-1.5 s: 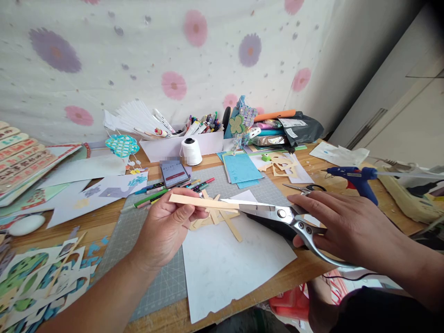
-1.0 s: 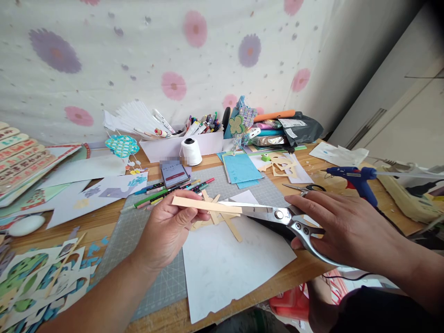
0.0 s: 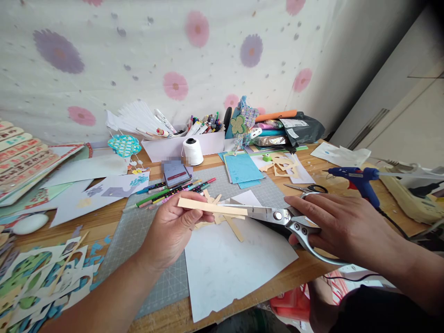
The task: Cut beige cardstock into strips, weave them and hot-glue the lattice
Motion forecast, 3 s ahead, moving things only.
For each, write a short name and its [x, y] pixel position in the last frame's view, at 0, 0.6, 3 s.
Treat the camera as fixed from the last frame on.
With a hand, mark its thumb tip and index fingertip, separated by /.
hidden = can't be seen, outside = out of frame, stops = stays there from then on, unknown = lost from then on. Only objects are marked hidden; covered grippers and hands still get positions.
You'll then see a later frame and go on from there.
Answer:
large silver scissors: [283, 217] [278, 216] [296, 250]
bunch of beige cardstock strips: [212, 208] [213, 206] [197, 197]
left hand: [206, 209]/[205, 201] [205, 207]/[208, 198] [191, 197]/[190, 194]
right hand: [308, 221]/[292, 207] [304, 216]/[287, 204] [346, 279]/[293, 258]

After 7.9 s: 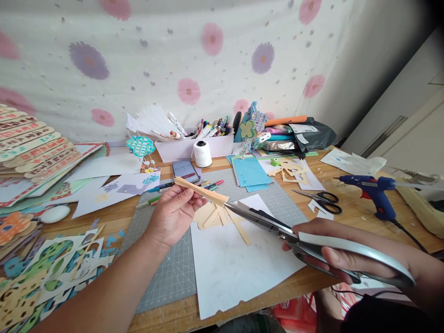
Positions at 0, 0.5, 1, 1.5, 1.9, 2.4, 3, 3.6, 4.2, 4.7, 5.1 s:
large silver scissors: [292, 239] [284, 241] [278, 241] [276, 241] [271, 237] [268, 240] [266, 242] [263, 239] [262, 238] [260, 231] [261, 203]
bunch of beige cardstock strips: [202, 191] [216, 204] [218, 207] [220, 208] [219, 207] [221, 209] [223, 212] [224, 213] [225, 215] [225, 213] [227, 210]
left hand: [196, 191]/[194, 189] [211, 203]/[210, 201] [218, 207]/[216, 205] [218, 208]/[216, 207] [216, 205]/[214, 205] [215, 206]/[217, 206] [215, 204]/[219, 205] [216, 206]/[220, 207] [220, 208]/[224, 213] [219, 204]/[222, 206] [224, 208]/[223, 208]
right hand: [319, 252]/[291, 241] [310, 255]/[282, 244] [303, 259]/[274, 253] [295, 256]/[271, 256] [290, 252]/[267, 252] [289, 252]/[266, 248] [289, 252]/[263, 249] [282, 254]/[262, 257] [279, 255]/[261, 258] [277, 246]/[259, 251] [249, 216]/[248, 207]

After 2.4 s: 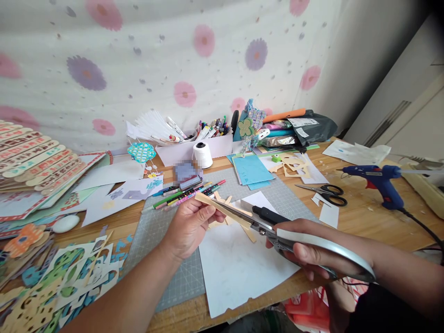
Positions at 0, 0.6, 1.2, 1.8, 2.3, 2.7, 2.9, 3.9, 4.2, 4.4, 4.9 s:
large silver scissors: [272, 236] [270, 238] [266, 236] [265, 235] [262, 228] [263, 200] [254, 202] [234, 181] [222, 193] [232, 192] [234, 197]
bunch of beige cardstock strips: [223, 208] [225, 211] [226, 212] [227, 214] [227, 212] [229, 209] [228, 209] [185, 183] [168, 180] [161, 183] [154, 181]
left hand: [217, 206]/[219, 206] [216, 204]/[221, 204] [217, 206]/[222, 207] [222, 208]/[226, 212] [220, 204]/[224, 206] [226, 208]/[225, 207] [225, 207]/[225, 207] [190, 178]/[192, 180] [174, 178]/[177, 176] [166, 180]/[169, 180] [155, 177]/[157, 178]
right hand: [292, 247]/[270, 244] [292, 247]/[268, 245] [285, 250]/[267, 253] [282, 250]/[266, 255] [280, 242]/[264, 248] [252, 214]/[251, 205] [242, 220]/[242, 207] [224, 186]/[223, 190] [222, 194]/[217, 206] [226, 209]/[231, 197] [235, 215]/[238, 201]

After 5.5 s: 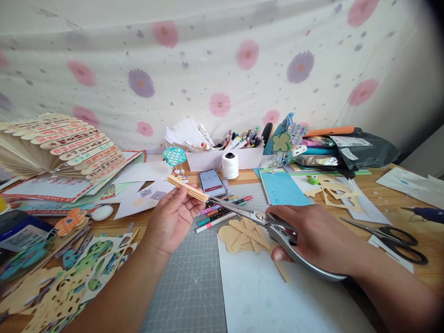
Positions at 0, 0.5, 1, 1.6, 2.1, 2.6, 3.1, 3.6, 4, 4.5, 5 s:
large silver scissors: [268, 222] [265, 223] [262, 226] [264, 225] [265, 224] [264, 224] [263, 227] [262, 229] [260, 229] [257, 231] [257, 232]
bunch of beige cardstock strips: [188, 189] [193, 191] [191, 190] [187, 192] [187, 194] [188, 196] [190, 200] [196, 204] [203, 208] [207, 210] [211, 211]
left hand: [191, 186]/[192, 187] [197, 189]/[200, 189] [194, 191]/[198, 188] [192, 195]/[196, 189] [193, 198]/[196, 189] [197, 202]/[200, 193] [198, 204]/[202, 196] [203, 209]/[207, 199] [207, 212]/[210, 202] [210, 212]/[214, 204] [216, 213]/[216, 212]
right hand: [271, 244]/[273, 228] [262, 251]/[270, 234] [259, 255]/[265, 234] [262, 248]/[262, 226] [262, 255]/[262, 222] [261, 257]/[262, 221] [259, 256]/[260, 221] [258, 260]/[258, 225] [257, 267]/[258, 229] [256, 271]/[256, 231] [253, 271]/[256, 237]

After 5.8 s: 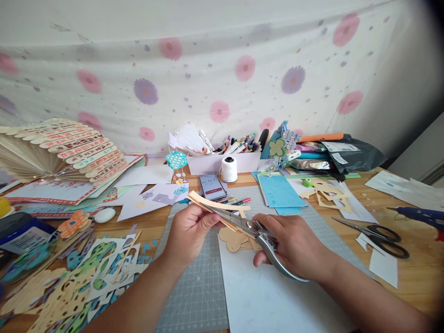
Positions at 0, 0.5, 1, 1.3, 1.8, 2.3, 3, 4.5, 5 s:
large silver scissors: [255, 228] [254, 227] [254, 229] [254, 228] [252, 228] [253, 229] [268, 216] [261, 213] [263, 226]
bunch of beige cardstock strips: [216, 210] [216, 210] [217, 214] [219, 215] [220, 216] [223, 221] [200, 196] [196, 193] [182, 186]
left hand: [224, 214]/[223, 212] [224, 214]/[224, 214] [227, 217]/[229, 215] [229, 218]/[230, 217] [231, 219]/[232, 219] [234, 222]/[235, 220] [206, 196]/[210, 194] [205, 193]/[204, 198] [191, 185]/[186, 194]
right hand: [248, 257]/[255, 231] [251, 261]/[253, 224] [249, 259]/[253, 226] [250, 263]/[253, 224] [245, 259]/[252, 224] [245, 257]/[253, 226] [260, 241]/[258, 213] [262, 220]/[264, 204] [257, 244]/[259, 234]

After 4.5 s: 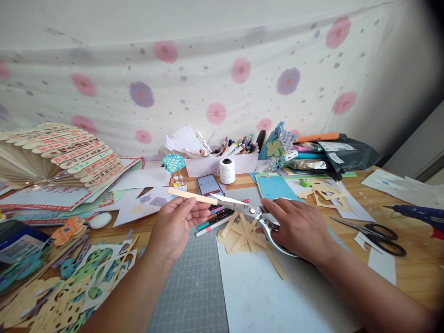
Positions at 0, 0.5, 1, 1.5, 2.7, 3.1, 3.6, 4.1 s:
large silver scissors: [259, 215] [261, 228] [257, 241] [256, 243] [253, 246] stops
bunch of beige cardstock strips: [193, 196] [179, 190] [180, 190] [182, 191] [187, 196] [186, 195] [188, 196] [191, 199]
left hand: [202, 196]/[201, 201] [188, 188]/[184, 197] [185, 191]/[184, 197] [187, 192]/[185, 198] [195, 195]/[192, 204] [194, 195]/[191, 203] [196, 197]/[194, 204] [199, 201]/[197, 208]
right hand: [260, 222]/[262, 205] [256, 246]/[258, 236] [268, 256]/[265, 265] [268, 257]/[262, 266] [264, 257]/[245, 264] [266, 256]/[249, 263] [264, 260]/[245, 262] [265, 264]/[244, 260]

